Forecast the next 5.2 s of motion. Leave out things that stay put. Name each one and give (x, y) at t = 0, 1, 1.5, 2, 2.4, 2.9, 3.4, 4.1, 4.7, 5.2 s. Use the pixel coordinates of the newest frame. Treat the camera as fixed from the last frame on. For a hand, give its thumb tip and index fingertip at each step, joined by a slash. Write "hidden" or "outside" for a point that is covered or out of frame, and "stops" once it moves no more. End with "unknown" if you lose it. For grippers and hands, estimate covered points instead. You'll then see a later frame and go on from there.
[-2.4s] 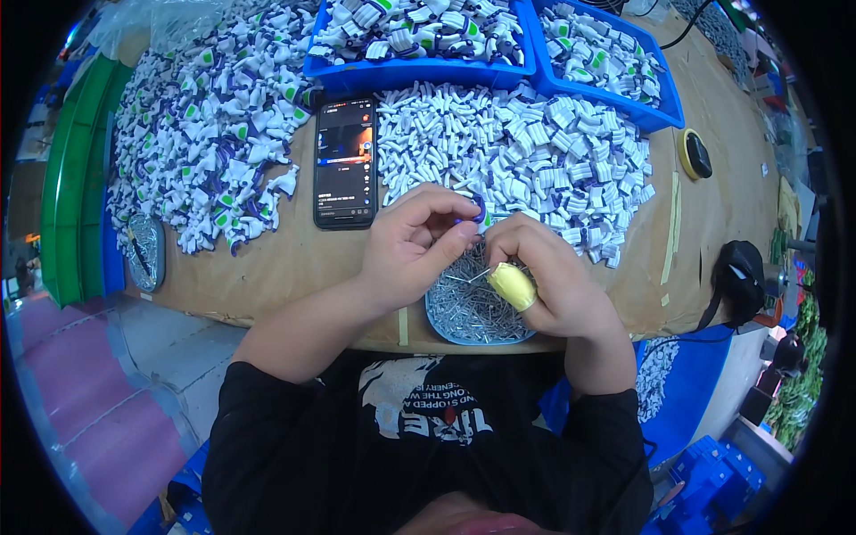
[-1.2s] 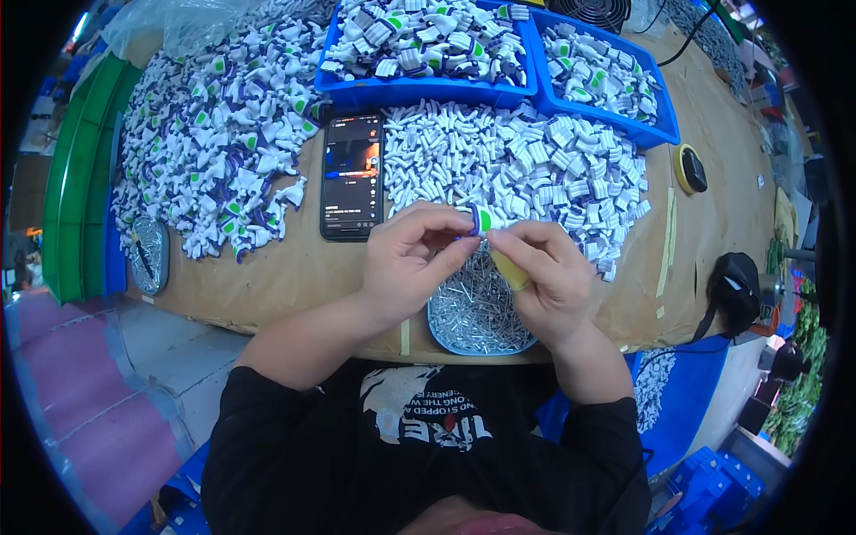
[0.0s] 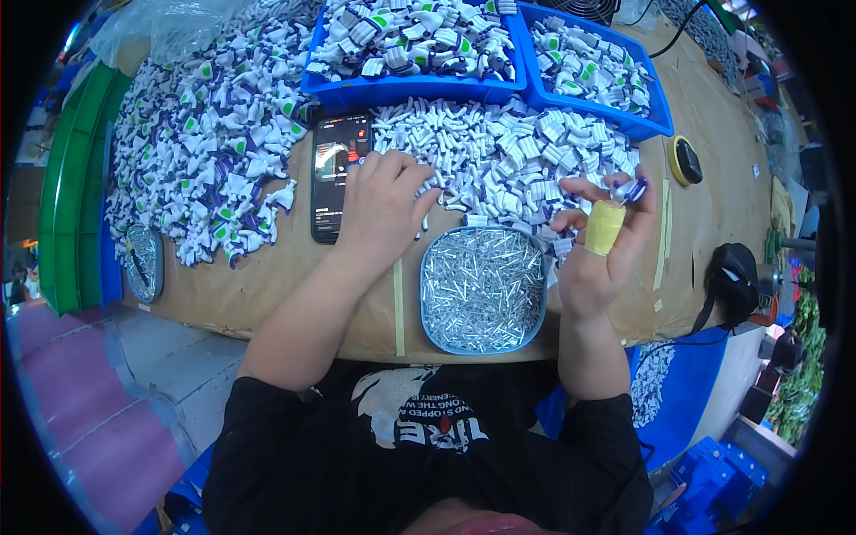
white, purple and green toy body: (626, 189) (545, 190) (551, 190) (541, 179) (556, 186) (536, 234) (483, 239) (485, 247) (492, 249) (483, 261)
small white plastic connector: hidden (483, 249) (487, 253) (467, 221) (474, 232) (482, 247) (472, 230) (476, 236) (479, 241) (471, 261)
left hand: (433, 198)/(429, 174) (477, 258)/(480, 243) (479, 262)/(482, 250) (458, 237)/(469, 223) (467, 243)/(474, 232) (468, 263)/(479, 250) (461, 247)/(466, 230) (466, 251)/(464, 229) (443, 224)/(443, 210) (447, 227)/(458, 189)
right hand: (601, 209)/(635, 164) (537, 218)/(551, 167) (547, 221)/(554, 169) (546, 219)/(547, 160) (533, 218)/(553, 160) (519, 265)/(534, 190) (489, 261)/(476, 213) (485, 265)/(478, 225) (488, 266)/(489, 233) (487, 271)/(487, 243)

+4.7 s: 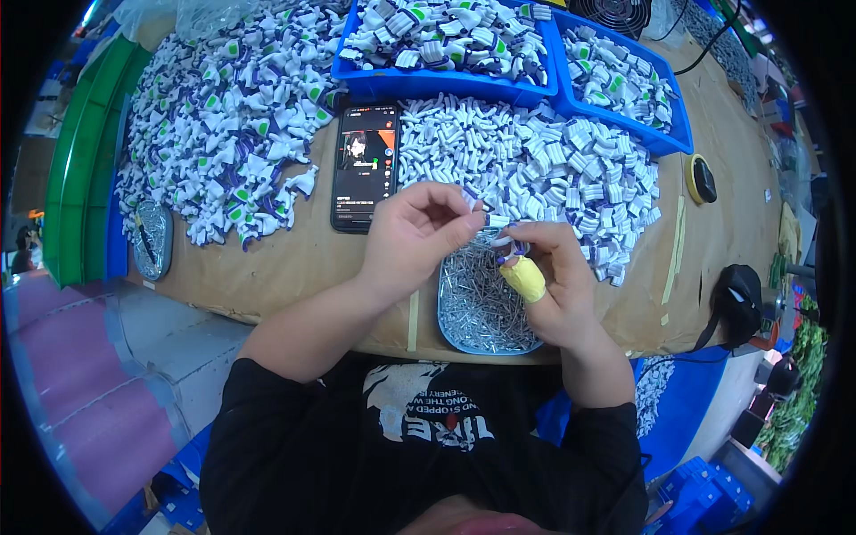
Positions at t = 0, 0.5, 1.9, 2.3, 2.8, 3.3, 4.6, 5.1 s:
white, purple and green toy body: (514, 250) (506, 262) (509, 264) (515, 273) (509, 300) (520, 297) hidden hidden
small white plastic connector: (502, 242) (494, 260) hidden hidden hidden hidden hidden hidden
ribbed white and purple plastic piece: (479, 210) (482, 223) (493, 261) (496, 273) (492, 302) (505, 300) hidden hidden
left hand: (468, 222)/(469, 208) (473, 225)/(485, 188) (471, 250)/(482, 229) (485, 259)/(493, 267) (490, 280)/(490, 313) (500, 279)/(509, 302) (314, 142)/(314, 124) (309, 140)/(314, 120)
right hand: (508, 267)/(512, 234) (509, 272)/(510, 245) (498, 285)/(495, 233) (494, 305)/(510, 245) (491, 328)/(500, 282) (484, 342)/(500, 270) (501, 323)/(489, 263) (501, 311)/(469, 301)

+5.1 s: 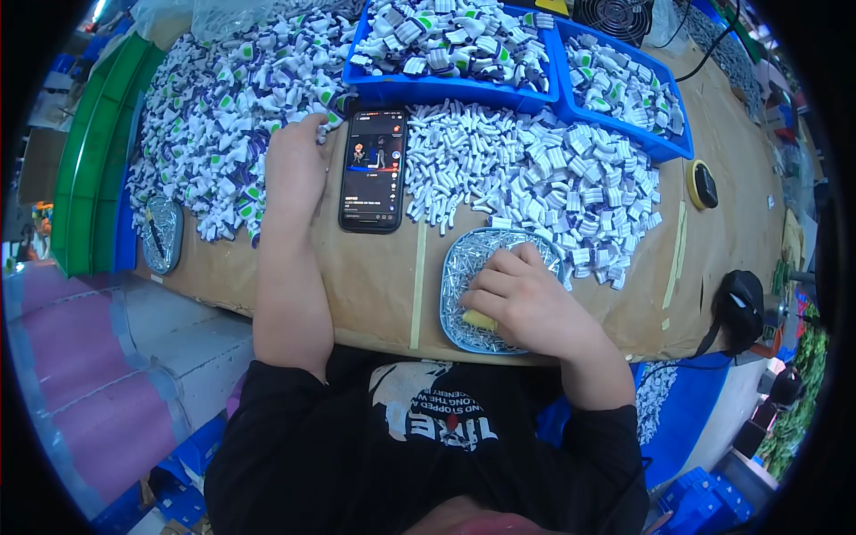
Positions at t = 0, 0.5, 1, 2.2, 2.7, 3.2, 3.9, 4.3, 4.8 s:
white, purple and green toy body: (325, 128) (437, 171) (490, 234) (488, 297) (649, 201) (591, 217) (528, 290) (502, 244) (495, 259)
small white plastic connector: hidden hidden hidden hidden hidden hidden (487, 214) (489, 231) (498, 240)
thin metal pin: hidden (465, 283) (508, 235) hidden hidden hidden hidden hidden hidden
left hand: (319, 143)/(325, 123) (419, 168)/(421, 157) (471, 231)/(468, 219) (474, 310)/(474, 297) (477, 223)/(475, 210) (464, 199)/(462, 195) (474, 210)/(483, 223) (473, 234)/(475, 229) (488, 252)/(480, 241)
right hand: (502, 311)/(471, 300) (512, 302)/(479, 289) (522, 261)/(524, 241) (490, 327)/(483, 267) (618, 223)/(638, 174) (584, 247)/(595, 203) (506, 318)/(524, 254) (503, 281)/(504, 216) (491, 283)/(491, 234)

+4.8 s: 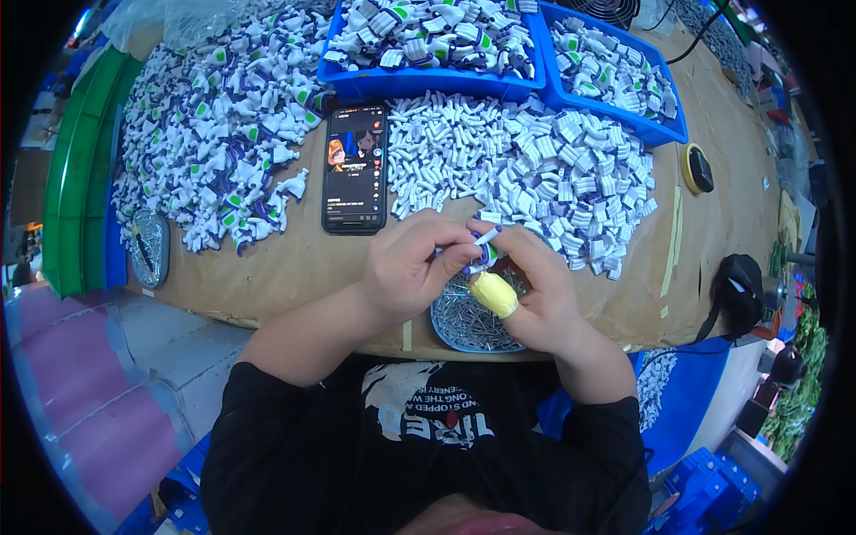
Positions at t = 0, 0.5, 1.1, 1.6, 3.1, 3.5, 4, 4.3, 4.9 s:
white, purple and green toy body: (484, 257) (499, 240) (495, 249) (495, 258) (470, 259) (467, 259) (500, 254) (496, 262) (491, 269)
small white plastic connector: (487, 237) (515, 229) hidden hidden hidden hidden hidden hidden hidden
ribbed white and purple plastic piece: (453, 246) (445, 241) (471, 223) hidden hidden hidden (484, 252) (483, 262) (483, 270)
left hand: (476, 251)/(467, 239) (476, 251)/(476, 223) (463, 234)/(472, 201) (460, 246)/(473, 232) (468, 235)/(464, 244) (464, 229)/(464, 241) (474, 239)/(484, 251) (481, 249)/(490, 255) (482, 254)/(487, 267)
right hand: (482, 282)/(479, 231) (501, 265)/(508, 219) (497, 266)/(495, 236) (497, 281)/(493, 240) (488, 270)/(480, 242) (475, 273)/(482, 246) (477, 273)/(495, 226) (467, 280)/(491, 238) (486, 274)/(494, 245)

